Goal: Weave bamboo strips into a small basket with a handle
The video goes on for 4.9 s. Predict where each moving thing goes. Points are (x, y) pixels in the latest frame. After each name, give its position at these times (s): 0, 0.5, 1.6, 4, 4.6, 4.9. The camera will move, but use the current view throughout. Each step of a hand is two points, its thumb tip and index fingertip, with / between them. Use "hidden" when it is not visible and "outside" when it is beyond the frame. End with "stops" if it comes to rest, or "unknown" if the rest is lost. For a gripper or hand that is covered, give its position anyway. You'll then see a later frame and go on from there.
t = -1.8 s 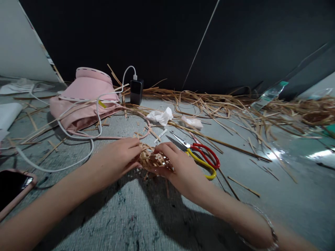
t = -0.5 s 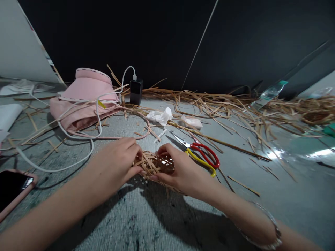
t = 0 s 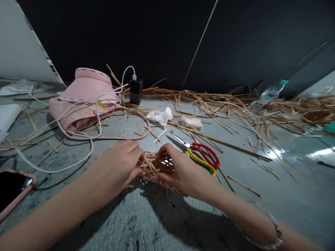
partly woven bamboo basket: (155, 166) (155, 166) (152, 166) (149, 167) stops
left hand: (139, 167)/(140, 164) (137, 164)/(140, 159) (124, 163)/(125, 164) unknown
right hand: (157, 175)/(159, 161) (154, 176)/(159, 162) (153, 177)/(160, 161) (151, 174)/(151, 165) stops

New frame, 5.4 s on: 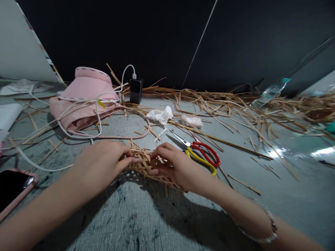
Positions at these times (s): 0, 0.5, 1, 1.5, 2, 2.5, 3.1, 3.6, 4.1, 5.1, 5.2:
left hand: (135, 158)/(128, 163) (132, 157)/(131, 155) (126, 157)/(123, 157) (129, 156)/(126, 156) unknown
right hand: (151, 171)/(152, 163) (151, 171)/(153, 163) (151, 173)/(152, 164) (151, 173)/(151, 164) (152, 173)/(154, 163) (153, 172)/(154, 162) (154, 170)/(155, 163) (153, 173)/(155, 164) (154, 173)/(156, 163) (159, 173)/(154, 161) (158, 171)/(154, 160)

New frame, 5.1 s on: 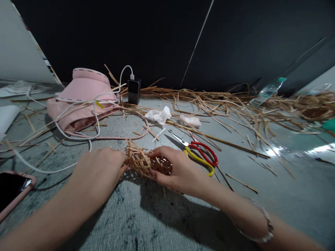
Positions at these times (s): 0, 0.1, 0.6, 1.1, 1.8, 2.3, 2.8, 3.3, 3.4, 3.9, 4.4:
partly woven bamboo basket: (148, 162) (148, 163) (148, 163) (154, 165) (150, 156) (152, 162) (153, 162) (156, 159) stops
left hand: (124, 164)/(124, 168) (124, 164)/(124, 167) (123, 163)/(123, 167) (125, 155)/(125, 159) (136, 152)/(138, 150) (140, 165)/(141, 158) (138, 165)/(142, 158) (142, 164)/(147, 157) (145, 165)/(150, 157) (146, 169)/(150, 161) (141, 165)/(145, 158)
right hand: (154, 172)/(150, 160) (154, 170)/(150, 160) (155, 166)/(150, 156) (152, 165)/(153, 145) (150, 169)/(152, 148) (151, 172)/(155, 158) (151, 172)/(157, 154) (154, 171)/(160, 152) stops

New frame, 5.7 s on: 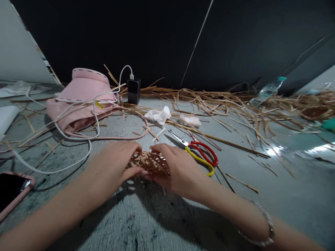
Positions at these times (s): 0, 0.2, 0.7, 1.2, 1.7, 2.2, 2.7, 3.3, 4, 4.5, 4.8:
left hand: (141, 166)/(143, 154) (142, 168)/(143, 160) (140, 164)/(144, 161) (125, 153)/(118, 159) (128, 161)/(128, 164) (132, 159)/(131, 164) (136, 157)/(128, 163) (135, 160)/(135, 165) (141, 160)/(136, 163) (137, 155)/(127, 170) (144, 159)/(133, 173)
right hand: (149, 174)/(151, 157) (149, 177)/(152, 157) (151, 174)/(154, 158) (150, 173)/(152, 154) (152, 169)/(155, 154) (151, 171)/(155, 154) (151, 166)/(153, 158) (142, 175)/(151, 156) (149, 167)/(147, 151) (147, 168)/(148, 153) (146, 170)/(148, 153)

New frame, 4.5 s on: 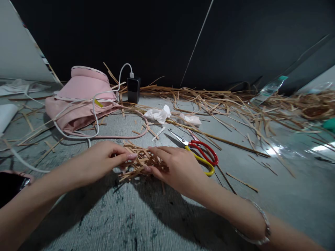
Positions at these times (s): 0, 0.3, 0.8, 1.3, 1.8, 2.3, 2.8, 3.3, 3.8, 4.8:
partly woven bamboo basket: (146, 162) (146, 162) (146, 162) (145, 162) (152, 160) (148, 162) (148, 155) (147, 159) (153, 171) (157, 173)
left hand: (137, 155)/(126, 169) (144, 158)/(133, 173) (147, 155)/(142, 166) (141, 148)/(126, 167) (127, 139)/(123, 147) (139, 151)/(133, 159) (130, 142)/(125, 147) (127, 139)/(122, 147) (115, 156)/(137, 159) (123, 162)/(130, 168)
right hand: (147, 168)/(148, 152) (146, 169)/(148, 152) (147, 169)/(148, 150) (148, 169)/(147, 151) (155, 169)/(155, 138) (148, 183)/(149, 150) (147, 182)/(143, 142) (147, 183)/(143, 146) (164, 184)/(143, 155) (165, 181)/(150, 158)

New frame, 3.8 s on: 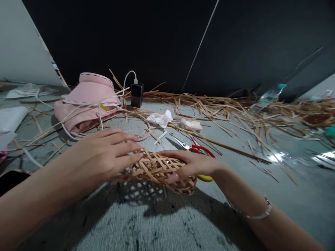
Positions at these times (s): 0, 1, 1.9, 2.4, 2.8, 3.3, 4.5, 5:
partly woven bamboo basket: (159, 170) (161, 173) (155, 166) (154, 160) (154, 160) (154, 160) (153, 155) (153, 149)
left hand: (128, 156)/(145, 160) (132, 163)/(137, 168) (140, 153)/(137, 158) (147, 145)/(137, 154) (153, 148)/(144, 158) (154, 153)/(152, 151) (149, 148)/(146, 146) (141, 145)/(142, 140)
right hand: (168, 183)/(149, 157) (168, 179)/(154, 160) (160, 179)/(149, 154) (154, 180)/(150, 149) (150, 175)/(154, 153) (151, 173)/(155, 151) (157, 180)/(155, 144) (158, 170)/(160, 138)

